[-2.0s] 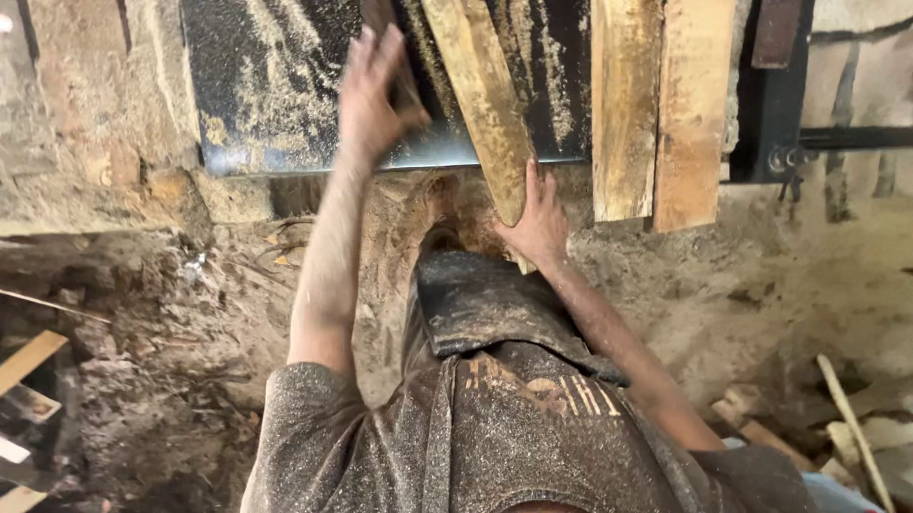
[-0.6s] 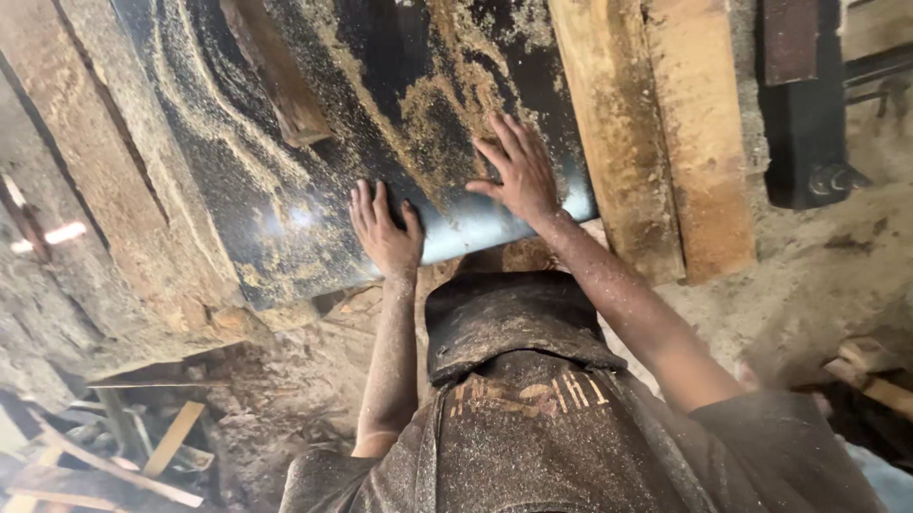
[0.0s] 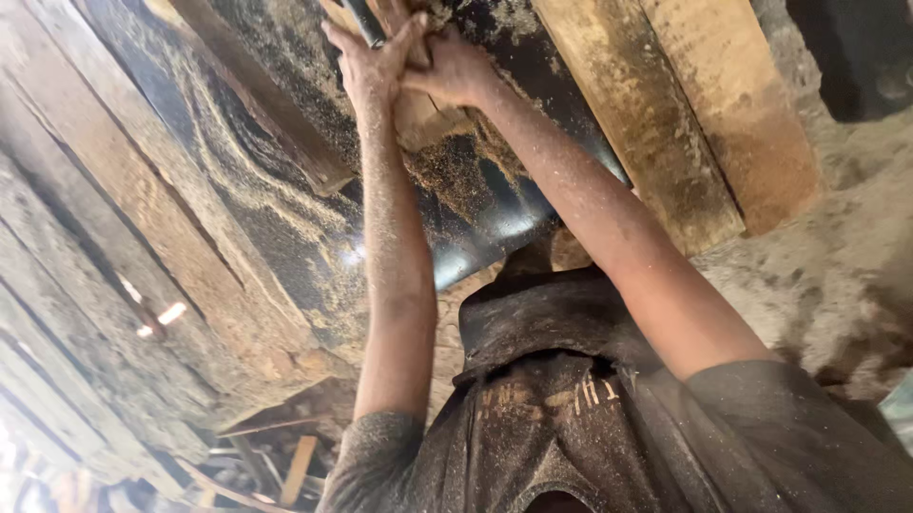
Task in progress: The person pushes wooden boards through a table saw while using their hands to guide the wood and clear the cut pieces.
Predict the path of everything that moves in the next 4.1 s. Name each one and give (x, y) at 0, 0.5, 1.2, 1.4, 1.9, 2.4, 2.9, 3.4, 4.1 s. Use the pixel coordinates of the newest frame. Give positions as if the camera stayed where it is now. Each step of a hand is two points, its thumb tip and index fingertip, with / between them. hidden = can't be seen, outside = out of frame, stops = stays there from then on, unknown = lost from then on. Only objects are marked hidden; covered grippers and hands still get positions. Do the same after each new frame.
dark bark-covered slab: (264, 97) (264, 97) hidden hidden hidden hidden hidden (380, 32) (390, 195)
thick orange-tan timber: (407, 78) (385, 53) (384, 166) (381, 181) (302, 102) outside stops
wide tan plank: hidden hidden hidden (480, 142) (472, 106) outside (654, 17) stops
left hand: (418, 24)/(317, 22) (405, 45)/(335, 54) (459, 212)/(379, 204) (520, 263)/(468, 212) (355, 110)/(295, 55) (388, 137)/(354, 132) (407, 115)/(356, 113) (411, 10)/(347, 0) (495, 260)/(436, 222)
right hand: (394, 76)/(407, 51) (407, 76)/(411, 39) (459, 244)/(461, 209) (554, 190)/(560, 175) (532, 207)/(544, 129) (610, 60)/outside (487, 21)/outside outside (454, 228)/(468, 195)

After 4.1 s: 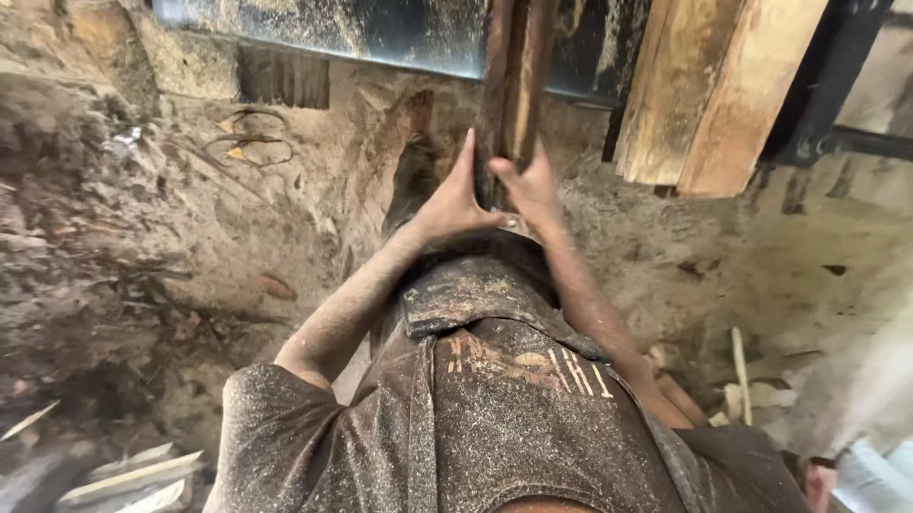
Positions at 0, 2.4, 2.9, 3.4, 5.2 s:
left hand: (496, 214)/(458, 134) (494, 151)/(477, 94) (490, 118)/(468, 81) outside unknown

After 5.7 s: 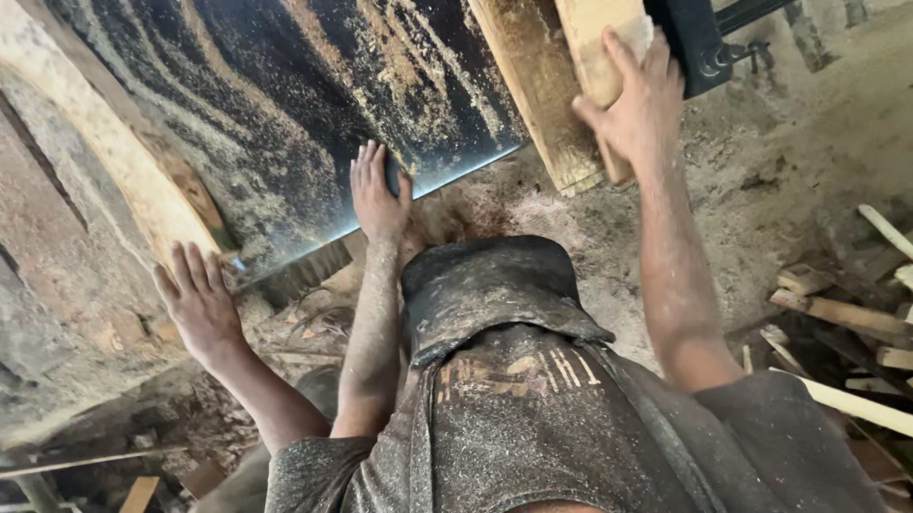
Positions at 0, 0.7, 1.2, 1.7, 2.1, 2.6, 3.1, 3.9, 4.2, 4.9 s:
pale tan plank: (606, 64) (630, 13) (611, 56) stops
grey-brown wood slab: hidden hidden hidden outside outside outside (402, 165) (193, 73) (99, 32) (99, 32)
cream plank with reddish end: hidden hidden hidden hidden hidden hidden hidden (423, 115) (497, 82) (573, 102)
left hand: (400, 171)/(380, 143) (408, 147)/(395, 127) (403, 129)/(391, 106) (419, 126)/(406, 105) (375, 51)/(372, 42) outside (454, 223)/(386, 208) (255, 114)/(204, 108) (330, 159)/(293, 141) (358, 168)/(317, 154)
right hand: (577, 102)/(614, 34) (593, 50)/outside (491, 100)/(491, 79) outside outside (397, 13)/outside (447, 259)/(454, 204) (477, 207)/(484, 137) (503, 168)/(526, 106) (411, 143)/(413, 115)

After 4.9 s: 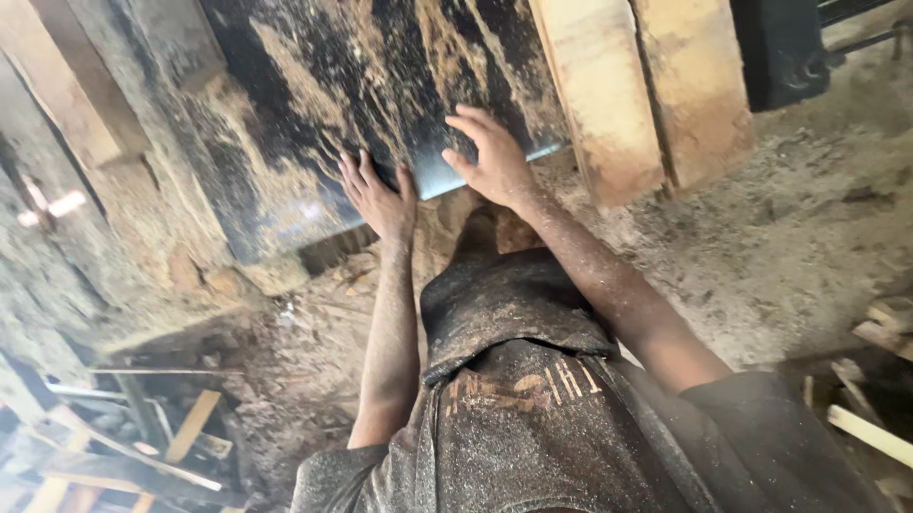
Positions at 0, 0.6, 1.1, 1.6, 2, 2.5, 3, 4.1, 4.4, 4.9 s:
grey-brown wood slab: (174, 40) (174, 40) hidden hidden hidden hidden outside (324, 112) hidden hidden
curved pale timber with bark: hidden outside (402, 39) (422, 186) (347, 118) (232, 58) hidden hidden hidden hidden
pale plank with tapered end: hidden hidden hidden (484, 165) (490, 146) (663, 10) (635, 71) stops
orange-edged thin board: hidden hidden hidden hidden hidden hidden hidden (491, 136) outside hidden
left hand: (399, 164)/(361, 150) (435, 15)/outside (440, 89)/(359, 55) (515, 301)/(454, 238) (406, 142)/(338, 100) (370, 147)/(334, 133) (373, 158)/(356, 144) (372, 213)/(378, 215) (244, 191)/(228, 175) (290, 226)/(284, 202)
right hand: (449, 147)/(454, 115) (421, 0)/outside (433, 94)/(446, 51) (512, 234)/(517, 197) (505, 217)/(534, 154) (619, 60)/outside outside (522, 168)/(487, 176) (553, 164)/(561, 110) (665, 155)/(695, 106)

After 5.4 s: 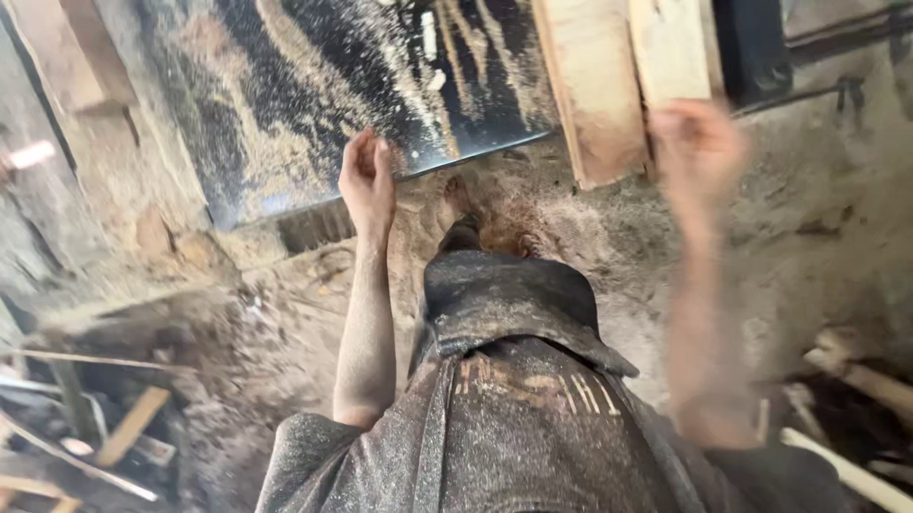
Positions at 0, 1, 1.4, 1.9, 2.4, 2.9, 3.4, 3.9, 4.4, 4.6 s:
curved pale timber with bark: hidden (428, 107) (388, 220) (366, 194) (241, 71) (260, 60) (260, 60) hidden hidden hidden
narrow whitish plank: hidden hidden hidden (456, 192) (571, 107) (577, 108) (621, 36) stops
reddish-brown squared beam: (74, 54) hidden hidden hidden hidden hidden outside outside (331, 75) (344, 116)
left hand: (380, 148)/(368, 132) (418, 128)/(351, 95) (424, 320)/(347, 276) (390, 278)/(354, 249) (307, 107)/(262, 87) (404, 185)/(386, 164) (411, 34)/(339, 0) (410, 34)/outside (406, 147)/(325, 104) (453, 234)/(379, 174)
right hand: (659, 111)/(664, 105) (374, 74)/(405, 65) (369, 255)/(387, 220) (476, 288)/(504, 234) (529, 136)/(589, 74) (525, 97)/(543, 53) (387, 23)/(396, 17) (382, 22)/(383, 20) (391, 160)/(406, 121) (439, 201)/(452, 162)

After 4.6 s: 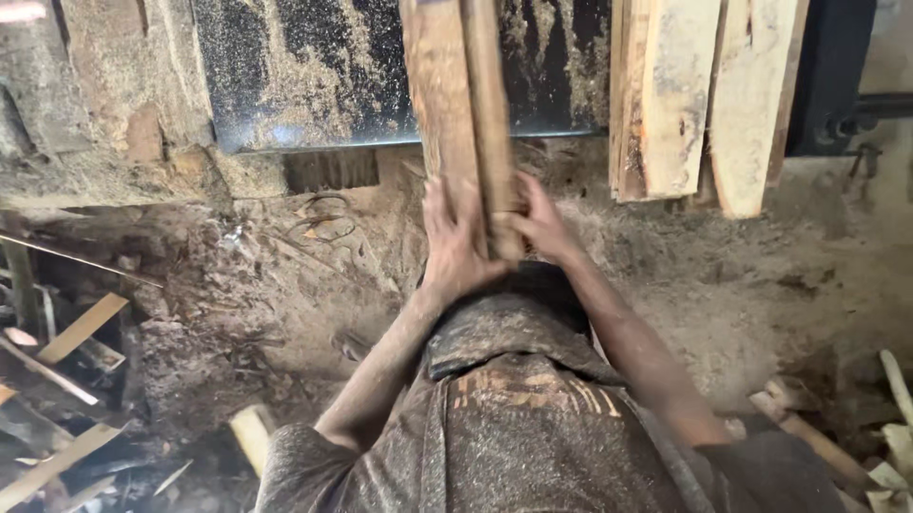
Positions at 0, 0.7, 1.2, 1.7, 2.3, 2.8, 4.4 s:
curved pale timber with bark: hidden hidden hidden (557, 10) (558, 55) (455, 209) hidden
reddish-brown squared beam: (449, 114) outside outside hidden hidden hidden outside
light brown plank: hidden (655, 139) (828, 95) (849, 49) stops
pale plank with orange stain: hidden hidden hidden hidden hidden (567, 171) (892, 86)
left hand: (511, 254)/(461, 180) (450, 21)/outside (517, 154)/(514, 124) (520, 148)/(510, 156) (541, 50)/(508, 41) (452, 226)/(445, 208) (248, 138)/(224, 123)
right hand: (497, 214)/(512, 175) (648, 259)/(672, 211) (771, 144)/(875, 111) outside (564, 55)/(573, 41) (551, 269)/(613, 224) outside

